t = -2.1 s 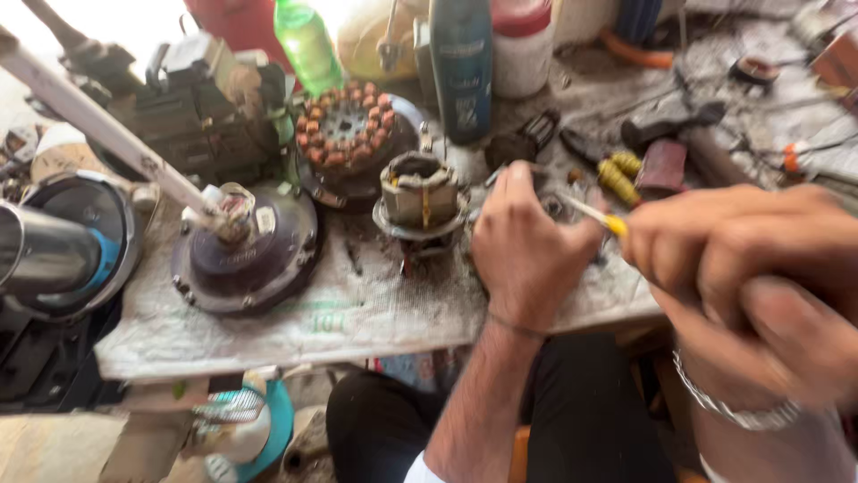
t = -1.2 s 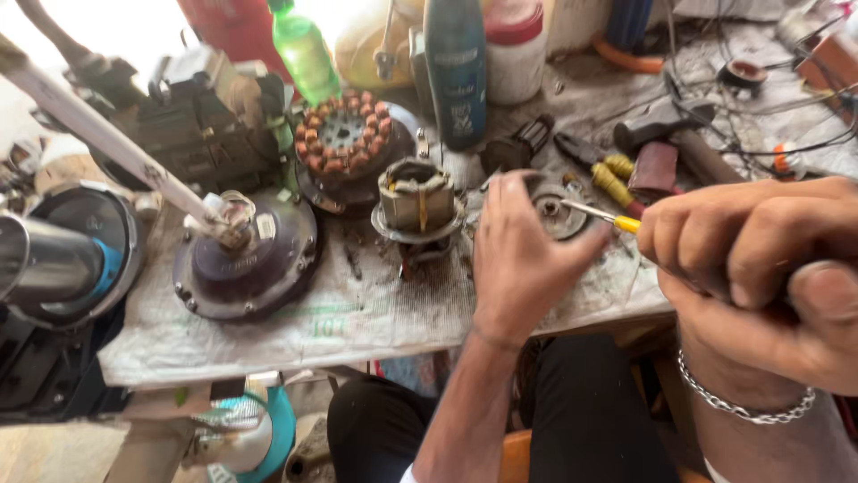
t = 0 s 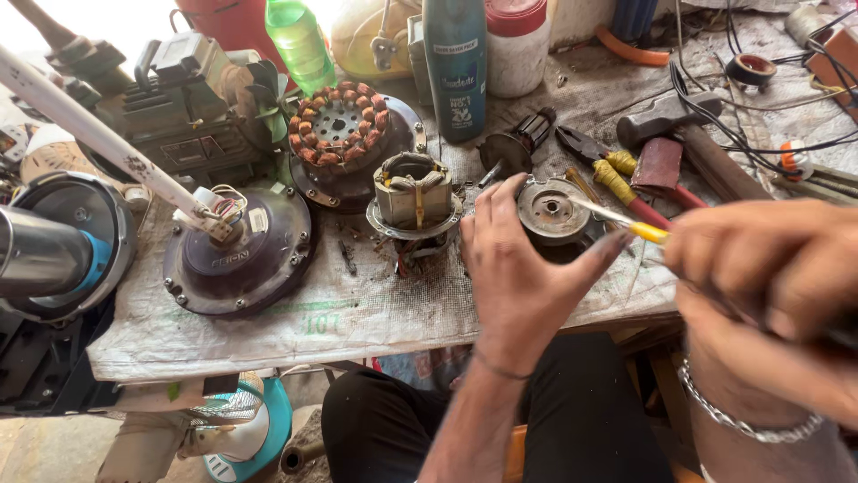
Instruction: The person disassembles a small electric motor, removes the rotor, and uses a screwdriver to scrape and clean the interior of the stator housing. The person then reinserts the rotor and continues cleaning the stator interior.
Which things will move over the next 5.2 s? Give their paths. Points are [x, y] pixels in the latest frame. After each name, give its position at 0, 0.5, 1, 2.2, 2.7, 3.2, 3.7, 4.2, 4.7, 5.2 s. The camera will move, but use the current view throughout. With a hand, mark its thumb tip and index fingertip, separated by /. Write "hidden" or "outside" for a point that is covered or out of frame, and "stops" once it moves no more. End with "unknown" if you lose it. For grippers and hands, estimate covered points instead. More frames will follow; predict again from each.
green-handled screwdriver with yellow collar: [649, 233] [647, 236] [621, 225] [563, 221] [591, 223] [574, 217] [644, 208] [644, 196] [591, 171] [611, 172]
left hand: [624, 238]/[519, 179] [587, 218]/[510, 164] [595, 206]/[516, 182] [585, 210]/[512, 179] [590, 211]/[515, 181] [594, 210]/[512, 180] [593, 212]/[513, 183] [594, 214]/[514, 182] [590, 208]/[512, 177] [591, 201]/[511, 175]
right hand: [746, 317]/[774, 320] [801, 366]/[808, 340] [703, 325]/[746, 316] [685, 299]/[709, 312] [721, 317]/[748, 308] [677, 302]/[738, 292] [719, 258]/[770, 262] [801, 167]/[808, 214] [759, 71]/[744, 130] [785, 99]/[768, 152]

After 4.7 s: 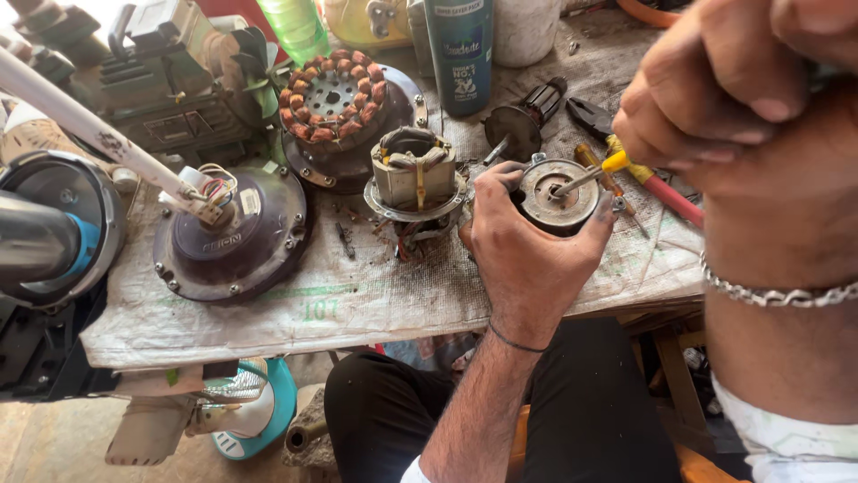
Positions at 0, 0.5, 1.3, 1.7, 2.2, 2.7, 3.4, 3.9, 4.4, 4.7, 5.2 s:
green-handled screwdriver with yellow collar: [615, 162] [639, 163] [658, 111] [678, 104] [686, 110] [692, 111] [691, 139] [681, 161] [694, 152] [726, 144] [729, 151]
thin metal retaining washer: hidden hidden hidden hidden hidden hidden [571, 192] [566, 191] [570, 175] [608, 130] [606, 132]
left hand: [610, 202]/[523, 168] [611, 194]/[523, 166] [601, 202]/[526, 172] [608, 204]/[532, 172] [613, 208]/[562, 175] [616, 210]/[558, 173] [618, 214]/[562, 176] [612, 212]/[552, 168] [621, 208]/[542, 155] stops
right hand: [828, 46]/[799, 116] outside/[827, 142] outside/[815, 59] outside/[804, 42] [847, 3]/[815, 46] [723, 85]/[735, 83] [725, 138]/[731, 130] [685, 156]/[707, 149] [703, 147]/[715, 143] [733, 135]/[750, 138] [727, 148]/[790, 142]

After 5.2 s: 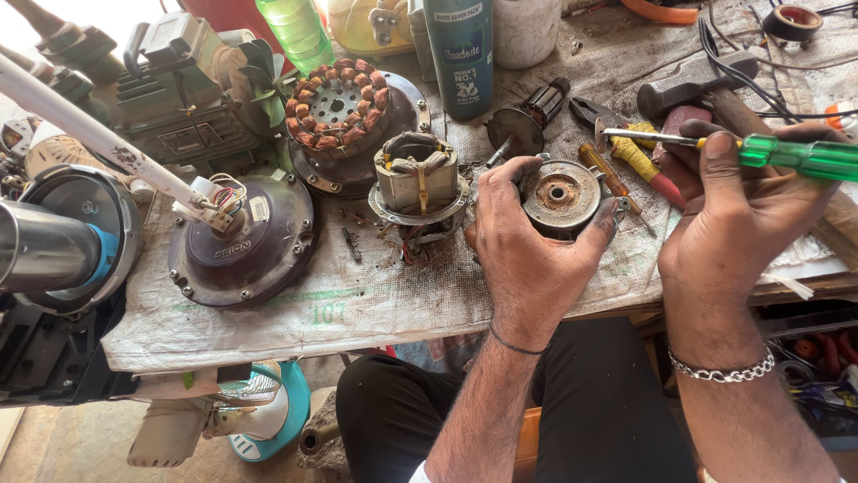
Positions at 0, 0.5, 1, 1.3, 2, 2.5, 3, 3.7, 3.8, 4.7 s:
green-handled screwdriver with yellow collar: [721, 146] [740, 146] [667, 214] [662, 205] [652, 132] [666, 139] [661, 122] [698, 164] [697, 163] [664, 109]
right hand: [718, 143]/[783, 135] [743, 141]/[781, 136] [651, 210]/[698, 188] [641, 199]/[662, 192] [628, 134]/[683, 96] [642, 140]/[692, 102] [645, 120]/[702, 79] [696, 158]/[733, 138] [697, 161]/[728, 142] [664, 103]/[694, 75]

